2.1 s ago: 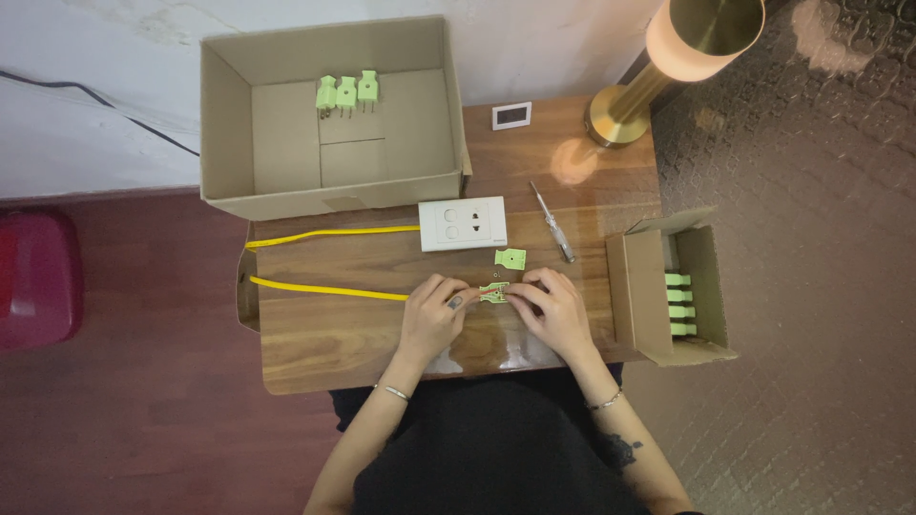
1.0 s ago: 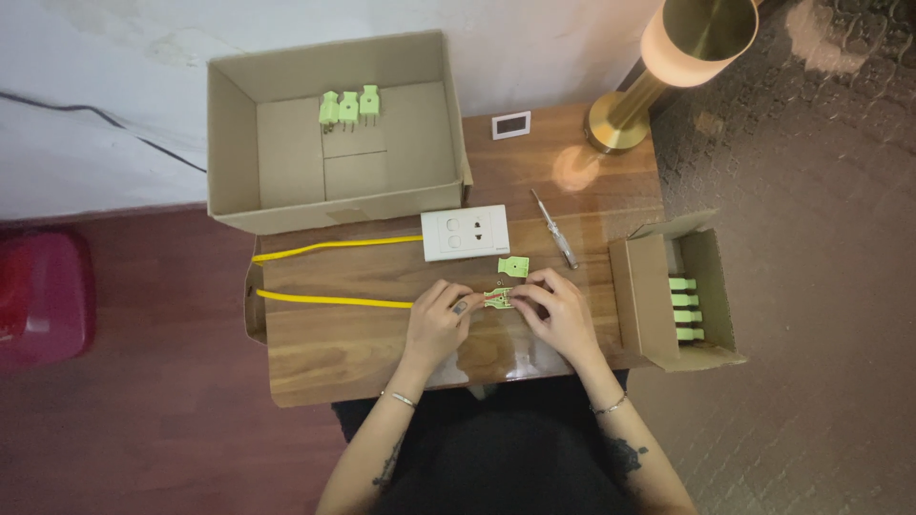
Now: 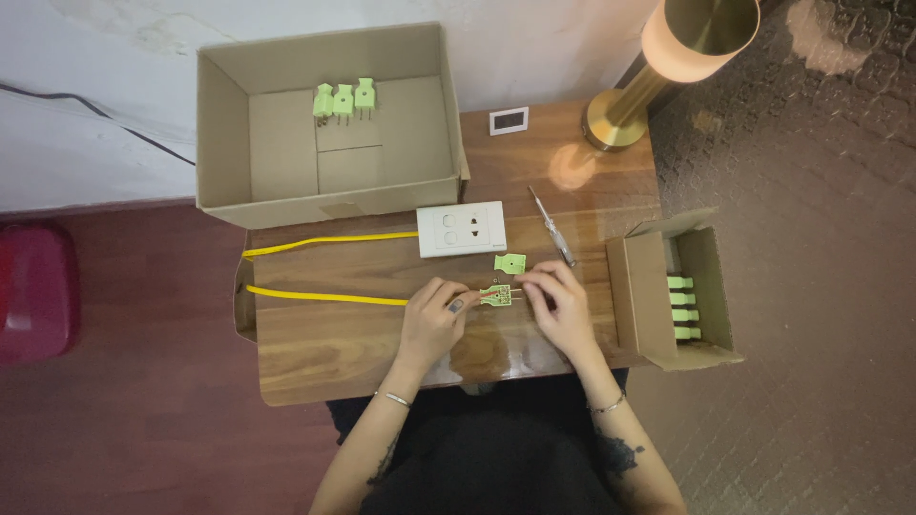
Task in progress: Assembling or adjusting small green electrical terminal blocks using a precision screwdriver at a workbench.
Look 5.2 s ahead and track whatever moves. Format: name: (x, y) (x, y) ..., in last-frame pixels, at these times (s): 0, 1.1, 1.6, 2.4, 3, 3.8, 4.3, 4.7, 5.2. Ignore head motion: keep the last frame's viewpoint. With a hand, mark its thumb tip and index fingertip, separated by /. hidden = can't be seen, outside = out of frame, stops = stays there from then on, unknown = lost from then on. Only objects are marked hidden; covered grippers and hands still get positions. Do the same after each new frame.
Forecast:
green plug cover: (511, 263) (522, 265) (522, 268) (496, 295) (496, 297) stops
left hand: (475, 294)/(475, 299) (477, 297)/(474, 300) (476, 295)/(473, 299) (474, 295)/(474, 299) (475, 297)/(476, 300) (497, 311)/(502, 306) (497, 310)/(501, 307) (499, 312)/(500, 308) (505, 315)/(504, 299)
right hand: (527, 283)/(516, 279) (529, 274)/(532, 258) (522, 283)/(529, 262) (501, 306)/(497, 286) (500, 309)/(498, 290) (514, 311)/(519, 292) (525, 301)/(528, 304) (519, 308)/(522, 292) (511, 316)/(511, 298)

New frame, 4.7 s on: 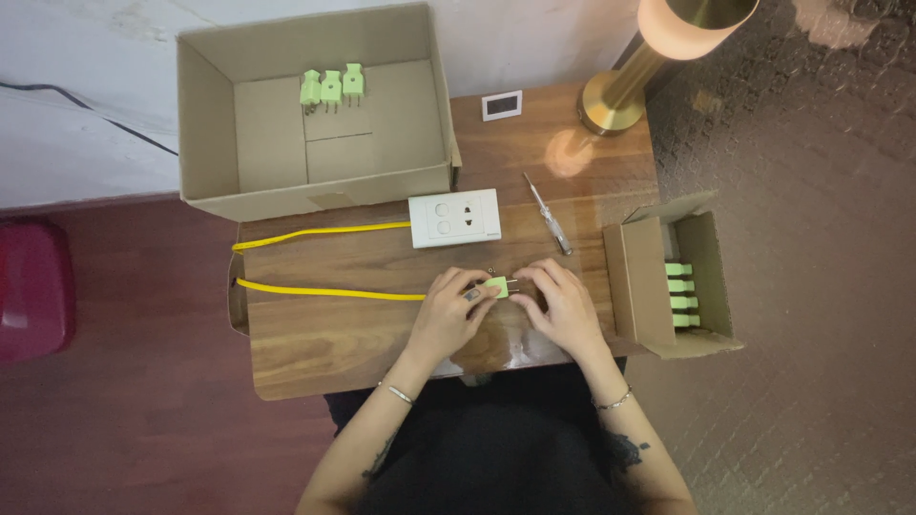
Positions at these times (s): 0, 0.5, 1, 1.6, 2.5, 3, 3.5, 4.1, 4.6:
left hand: (493, 300)/(495, 296) (499, 304)/(499, 287) (501, 296)/(500, 289) (492, 295)/(495, 299) (477, 276)/(478, 282) (473, 276)/(473, 269) (476, 272)/(473, 271) (492, 294)/(490, 290) (493, 295)/(491, 289)
right hand: (513, 295)/(517, 280) (506, 304)/(505, 286) (505, 299)/(504, 284) stops

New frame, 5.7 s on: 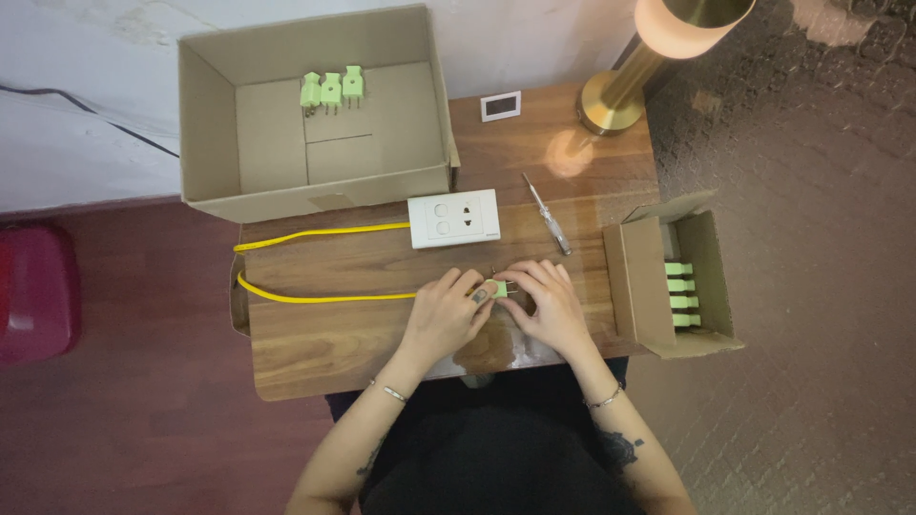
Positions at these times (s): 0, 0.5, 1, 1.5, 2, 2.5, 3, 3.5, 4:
green plug body with metal prongs: (499, 289) (498, 289) (497, 289) (496, 290) (499, 297) (493, 290) (475, 262) (478, 262) (484, 266)
green plug cover: (499, 288) (498, 289) (497, 289) (496, 289) (499, 295) (493, 287) (475, 261) (478, 261) (484, 265)
left hand: (491, 301)/(486, 296) (489, 300)/(483, 295) (489, 298)/(485, 296) (483, 298)/(490, 294) (487, 305)/(489, 296) (487, 301)/(488, 288) (474, 276)/(471, 263) (476, 274)/(473, 264) (480, 279)/(480, 265)
right hand: (498, 302)/(497, 281) (499, 301)/(498, 280) (497, 301)/(496, 281) (499, 304)/(500, 281) (495, 306)/(499, 289) (495, 296)/(495, 277) (495, 273)/(498, 268) (493, 268)/(493, 269) (487, 267)/(497, 267)

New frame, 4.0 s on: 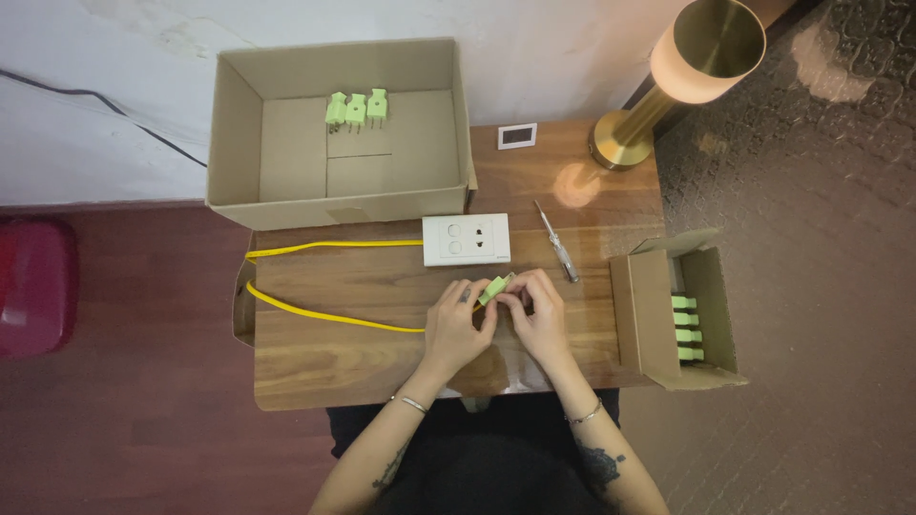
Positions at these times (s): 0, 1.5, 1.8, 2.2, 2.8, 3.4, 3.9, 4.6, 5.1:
clear-handled tester screwdriver: (557, 242) (557, 242) (555, 241) (555, 244) (549, 304) (530, 322) (529, 319) stops
right hand: (496, 291)/(507, 292) (517, 287)/(522, 273) (551, 270)/(558, 256) (555, 264)/(568, 259) (559, 325)/(566, 318) (541, 335)/(545, 330) (537, 334)/(544, 326) (531, 329)/(539, 329) (532, 340)/(538, 329)

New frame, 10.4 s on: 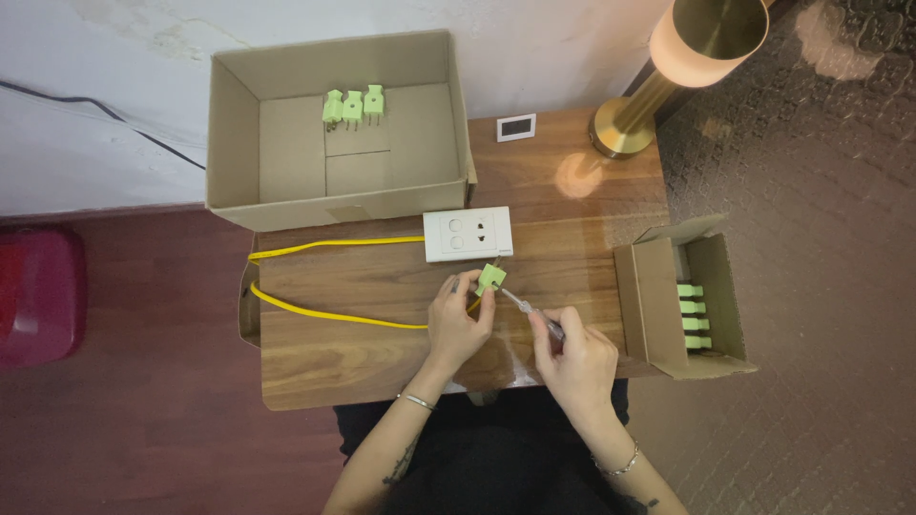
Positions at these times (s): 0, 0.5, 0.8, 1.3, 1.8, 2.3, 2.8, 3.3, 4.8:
clear-handled tester screwdriver: (530, 310) (531, 309) (532, 309) (531, 309) (532, 311) (531, 309) (527, 311) (530, 309) (565, 293)
right hand: (536, 321)/(547, 324) (543, 328)/(549, 318) (545, 321)/(549, 321) (545, 329)/(549, 319) (542, 322)/(549, 322) (542, 327)/(545, 323) (532, 319)/(542, 325) (534, 313)/(551, 324) (581, 301)/(586, 301)

